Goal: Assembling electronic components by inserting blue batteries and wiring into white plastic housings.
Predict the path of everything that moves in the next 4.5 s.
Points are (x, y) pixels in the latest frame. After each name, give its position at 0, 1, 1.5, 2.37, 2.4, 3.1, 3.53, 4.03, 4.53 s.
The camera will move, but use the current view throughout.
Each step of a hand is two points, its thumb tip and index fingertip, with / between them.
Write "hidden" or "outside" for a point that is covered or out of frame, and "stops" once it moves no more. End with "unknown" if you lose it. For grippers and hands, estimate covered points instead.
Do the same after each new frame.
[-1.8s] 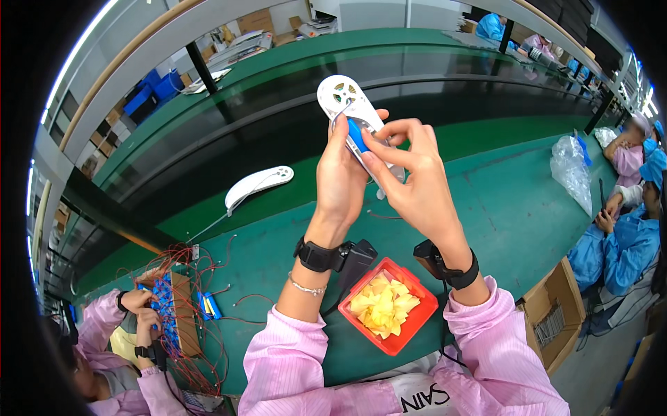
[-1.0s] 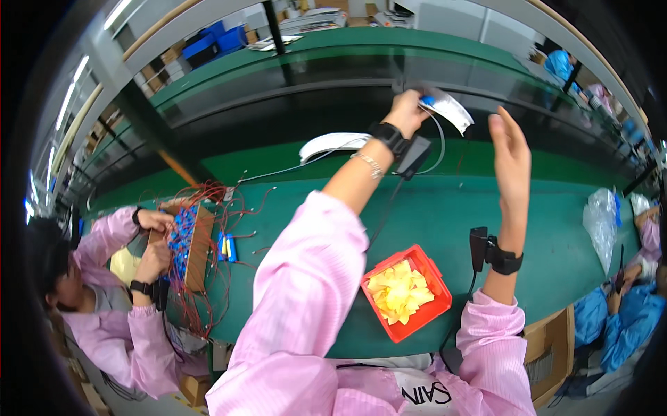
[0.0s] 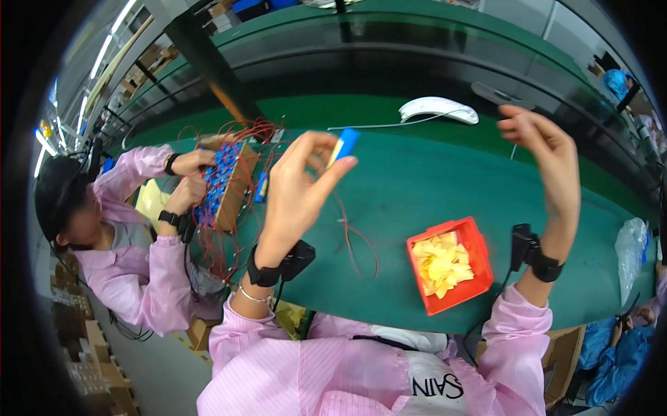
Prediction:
white plastic housing: (439, 107) (439, 107) (439, 107) (439, 107) (439, 107) (560, 115) (522, 77) (541, 78) (573, 99)
blue battery with wires: (343, 149) (525, 115) (522, 115) (631, 168) (633, 172) (588, 125) (511, 96) (506, 102) (518, 109)
left hand: (349, 164)/(332, 150) (506, 112)/(507, 105) (505, 113)/(503, 106) (470, 229)/(467, 228) (474, 225)/(471, 226) (533, 126)/(534, 117) (496, 133)/(490, 90) (511, 148)/(499, 96) (517, 124)/(514, 112)
right hand: (521, 121)/(506, 110) (518, 125)/(517, 100) (514, 126)/(515, 101) (638, 175)/(633, 157) (641, 180)/(636, 163) (587, 130)/(582, 119) (508, 110)/(512, 98) (502, 118)/(508, 101) (533, 105)/(525, 88)

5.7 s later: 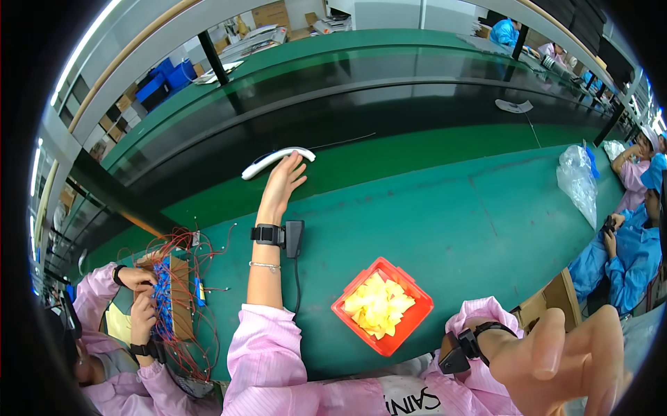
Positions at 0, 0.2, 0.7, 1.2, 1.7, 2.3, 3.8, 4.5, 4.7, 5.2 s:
white plastic housing: (276, 157) (283, 152) (513, 114) stops
left hand: (290, 151)/(297, 151) (300, 155)/(305, 154) (305, 159)/(317, 159) (310, 167)/(320, 172) (314, 169)/(325, 174) stops

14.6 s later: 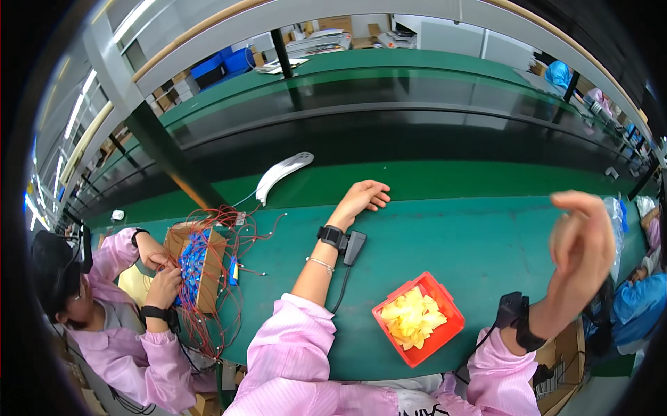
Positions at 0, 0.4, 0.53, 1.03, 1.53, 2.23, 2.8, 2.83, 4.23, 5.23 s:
white plastic housing: (280, 172) (280, 172) (280, 172) (280, 172) (280, 172) (280, 172) (280, 172) (280, 172) (407, 127) (359, 249)
left hand: (380, 184)/(386, 190) (316, 148)/(317, 144) (291, 155)/(285, 148) (294, 171)/(283, 163) (297, 170)/(292, 165) (314, 167)/(312, 162) (325, 169)/(325, 165) (326, 169)/(325, 165) (390, 151)/(384, 139) (376, 261)/(366, 239)
right hand: (591, 219)/(558, 203) (506, 220)/(502, 184) (504, 224)/(499, 191) (582, 396)/(570, 387) outside/(529, 413) (567, 408)/(554, 388) (575, 412)/(564, 385) (576, 411)/(566, 384) (528, 168)/(490, 141) (432, 170)/(431, 157)

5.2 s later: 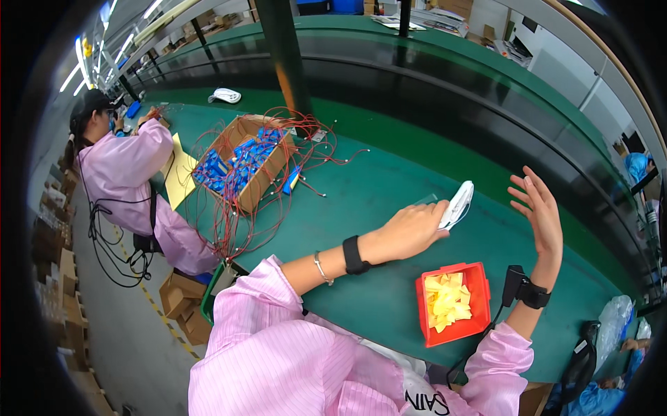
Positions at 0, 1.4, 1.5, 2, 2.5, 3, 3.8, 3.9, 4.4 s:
white plastic housing: (454, 208) (489, 212) stops
blue battery with wires: (292, 180) (517, 168) (517, 168) (513, 165) (504, 164) (513, 167) (517, 167) (527, 167) (598, 192)
yellow tape backing strip: (295, 181) (521, 171) (521, 168) (514, 159) (514, 160) (514, 162) (503, 160) (499, 156) hidden
left hand: (444, 231)/(443, 208) (528, 168)/(534, 151) (526, 166)/(527, 150) (520, 155)/(518, 151) (512, 154)/(509, 153) (523, 150)/(519, 155) (508, 139)/(511, 148) (506, 135)/(509, 143) (487, 258)/(473, 252)
right hand: (529, 178)/(526, 169) (533, 188)/(525, 172) (533, 187)/(526, 170) (523, 180)/(529, 159) (515, 182)/(524, 159) (527, 181)/(526, 157) (539, 183)/(539, 158) (545, 183)/(544, 159) (596, 200)/(593, 188)

